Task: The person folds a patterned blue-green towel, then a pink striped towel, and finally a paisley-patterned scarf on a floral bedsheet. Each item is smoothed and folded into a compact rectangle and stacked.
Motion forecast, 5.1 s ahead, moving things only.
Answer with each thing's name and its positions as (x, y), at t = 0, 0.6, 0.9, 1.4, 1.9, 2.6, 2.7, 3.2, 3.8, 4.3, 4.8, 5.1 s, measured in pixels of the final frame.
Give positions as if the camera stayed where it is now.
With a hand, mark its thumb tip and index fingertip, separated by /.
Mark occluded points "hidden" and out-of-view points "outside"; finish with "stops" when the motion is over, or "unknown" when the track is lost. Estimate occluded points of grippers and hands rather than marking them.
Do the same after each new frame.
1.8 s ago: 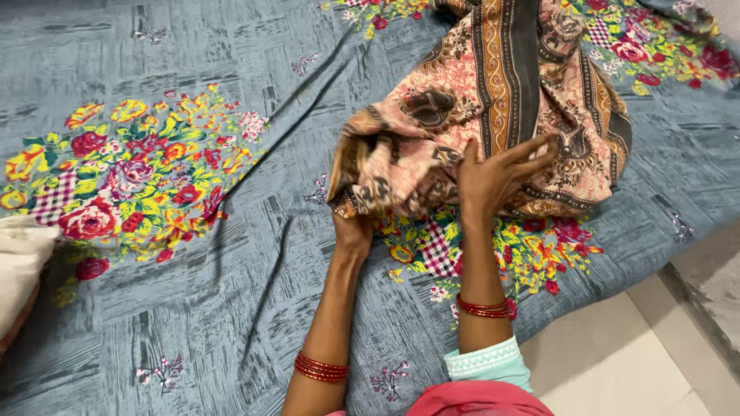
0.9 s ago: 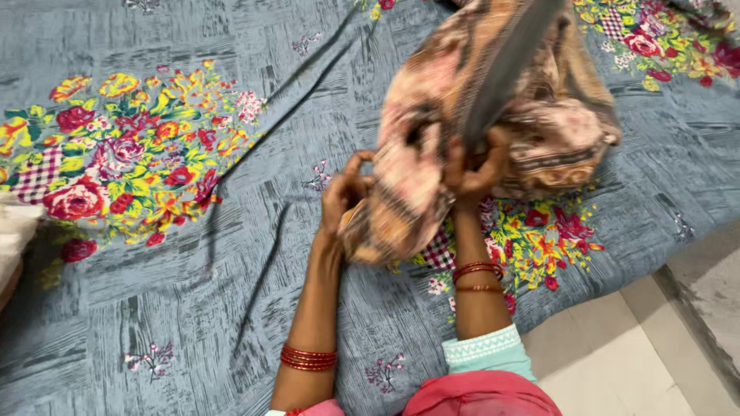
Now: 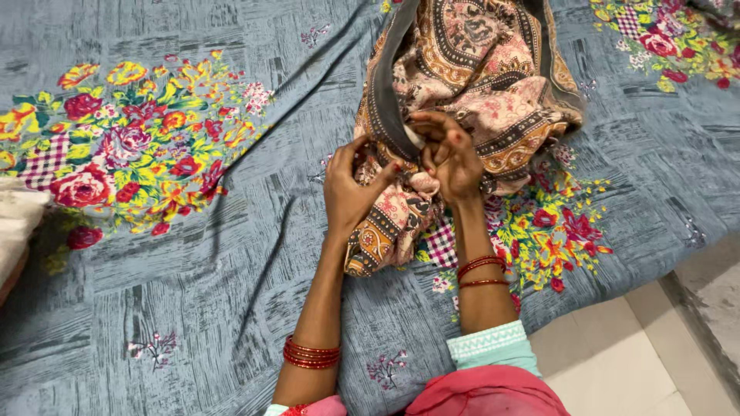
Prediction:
pink paisley scarf: (468, 110) (458, 102) (456, 106) (410, 119) (383, 136) (424, 129) (401, 129) (391, 137) (366, 135) (371, 135) (353, 152) (368, 145)
left hand: (398, 167)/(365, 140) (372, 155)/(366, 152) (384, 159)/(376, 156) (309, 180)/(314, 175) (264, 198)/(269, 186) (307, 205)/(315, 190) (283, 206)/(287, 190) (272, 204)/(271, 185) (273, 187)/(270, 152) (324, 200)/(308, 183) (235, 199)/(220, 183) (261, 202)/(268, 189)
right hand: (455, 130)/(422, 115) (467, 125)/(433, 95) (467, 119)/(437, 108) (439, 147)/(446, 130) (418, 141)/(417, 133) (476, 136)/(472, 132) (520, 128)/(532, 116) (504, 119)/(553, 102) (352, 217)/(345, 186) (410, 173)/(401, 163) (441, 135)/(440, 130) (435, 141)/(441, 171)

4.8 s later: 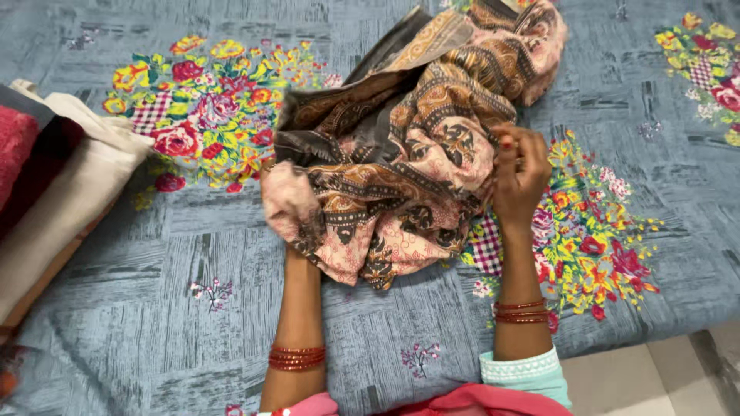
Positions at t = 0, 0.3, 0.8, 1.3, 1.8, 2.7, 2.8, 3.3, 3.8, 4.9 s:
pink paisley scarf: (416, 144) (429, 142) (435, 142) (448, 150) (443, 152) (408, 156) (404, 152) (383, 132) (397, 141) (393, 132)
left hand: (305, 172)/(294, 156) (329, 177)/(337, 165) (353, 171)/(345, 145) (328, 160)/(323, 147) (309, 159)/(294, 154) (317, 164)/(279, 144) (315, 162)/(276, 146) (332, 164)/(300, 147) (326, 167)/(352, 142) (300, 190)/(321, 187)
right hand: (502, 139)/(499, 136) (489, 150)/(489, 179) (477, 153)/(491, 127) (577, 154)/(559, 131) (586, 147)/(582, 137) (508, 48)/(529, 41) unknown

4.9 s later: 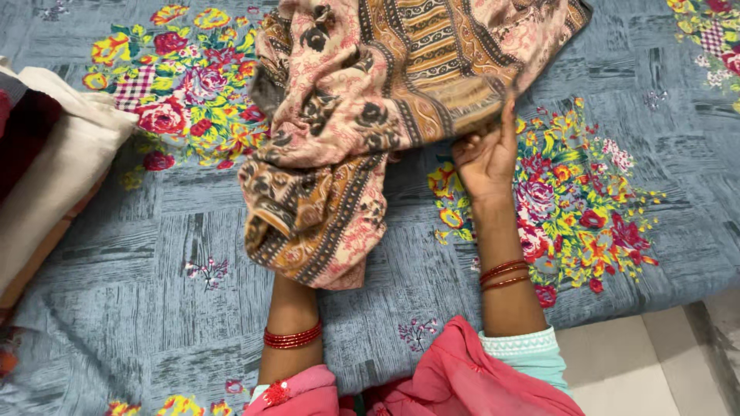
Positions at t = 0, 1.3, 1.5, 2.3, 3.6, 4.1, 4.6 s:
pink paisley scarf: (387, 104) (432, 126) (432, 119) (379, 81) (348, 84) (339, 81) (339, 93)
left hand: (292, 167)/(315, 164) (400, 199)/(343, 163) (375, 184)/(350, 156) (346, 104)/(330, 70) (341, 120)/(332, 114) (306, 124)/(315, 128) (351, 134)/(355, 129)
right hand: (511, 101)/(482, 96) (503, 119)/(533, 133) (470, 131)/(504, 131) (509, 110)/(523, 104) (500, 110)/(514, 99) (471, 124)/(491, 80) (554, 107)/(565, 84)

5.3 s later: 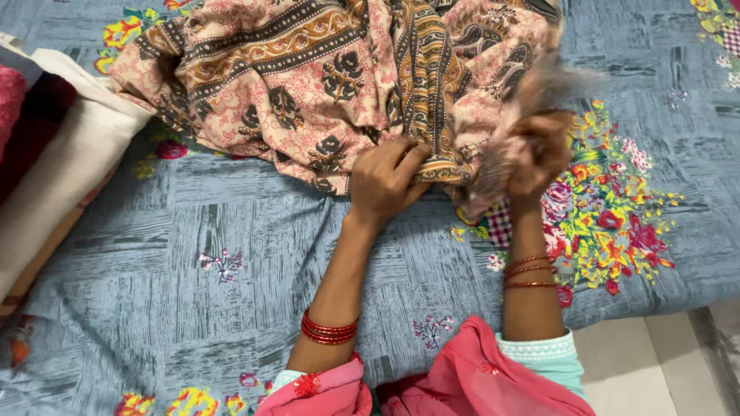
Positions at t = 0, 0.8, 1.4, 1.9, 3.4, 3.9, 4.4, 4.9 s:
pink paisley scarf: (353, 87) (369, 84) (374, 101) (376, 95) (381, 38) (363, 62) (344, 75) (346, 79)
left hand: (436, 169)/(425, 146) (377, 141)/(373, 116) (420, 223)/(390, 165) (270, 109)/(268, 44) (215, 100)/(208, 54) (497, 186)/(494, 132) (466, 153)/(466, 131) (428, 130)/(433, 117)
right hand: (524, 146)/(523, 127) (632, 165)/(633, 122) (607, 122)/(596, 117) (533, 221)/(572, 137) (645, 81)/(652, 83) (543, 127)/(540, 127) (545, 122)/(552, 107) (517, 143)/(536, 93)

